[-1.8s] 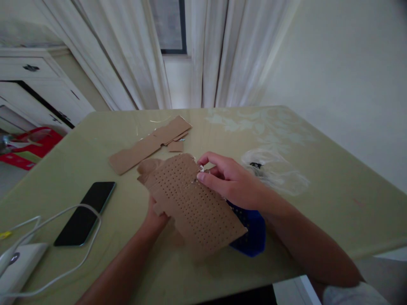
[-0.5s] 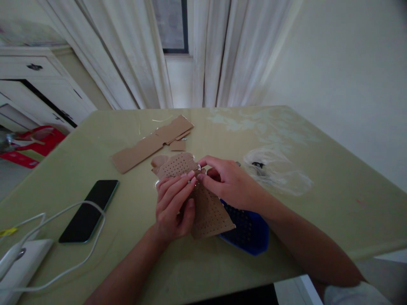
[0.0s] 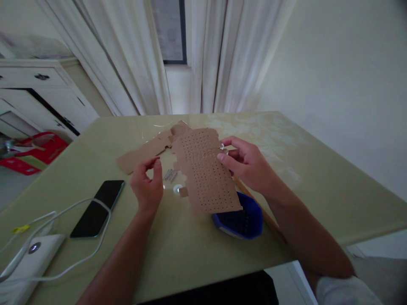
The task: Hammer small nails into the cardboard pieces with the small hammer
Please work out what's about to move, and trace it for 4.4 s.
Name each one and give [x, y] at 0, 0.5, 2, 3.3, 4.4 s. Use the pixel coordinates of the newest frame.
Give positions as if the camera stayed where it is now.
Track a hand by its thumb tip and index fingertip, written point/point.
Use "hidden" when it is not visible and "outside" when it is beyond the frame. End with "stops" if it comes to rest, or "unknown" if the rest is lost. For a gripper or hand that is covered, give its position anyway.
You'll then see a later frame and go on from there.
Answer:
perforated brown cardboard piece: [203, 169] [226, 225] [216, 283] [209, 280] [201, 286]
small metal nail: [158, 158] [175, 172] hidden hidden hidden
left hand: [158, 161]/[159, 160] [173, 171]/[173, 170] [179, 184]/[183, 175] outside/[182, 263] [176, 291]/[170, 261]
right hand: [216, 157]/[217, 153] [252, 234]/[255, 216] outside/[227, 287] outside/[229, 301] outside/[232, 295]

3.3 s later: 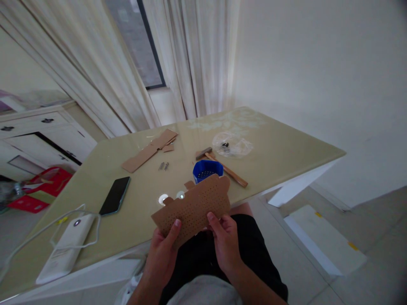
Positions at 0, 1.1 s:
left hand: [180, 218]/[177, 210] [175, 222]/[171, 216]
right hand: [208, 213]/[209, 219] [210, 210]/[207, 211]

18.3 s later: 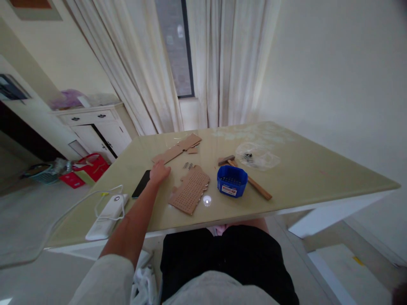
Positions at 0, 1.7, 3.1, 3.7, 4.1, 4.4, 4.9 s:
long red-backed cardboard strip: [177, 150] [173, 125] [227, 229] [248, 224] [250, 228] [228, 248] [230, 271]
left hand: [171, 165]/[166, 161] [159, 156]/[163, 155] [218, 213]/[221, 203] [245, 245]/[251, 243] unknown

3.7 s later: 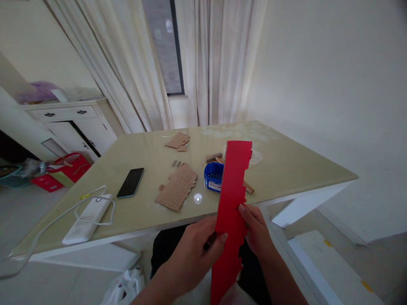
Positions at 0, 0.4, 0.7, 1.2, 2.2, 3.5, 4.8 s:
long red-backed cardboard strip: [231, 216] [231, 220] [211, 240] [213, 261] [207, 239] [160, 263] [152, 180]
torn half of cardboard strip: hidden hidden hidden hidden hidden [248, 270] [257, 197]
right hand: [238, 205]/[235, 217] [249, 211]/[249, 223] [224, 227]/[233, 238] [216, 233]/[221, 245] [234, 264]/[216, 249] [211, 288]/[215, 281] [257, 220]/[249, 225]

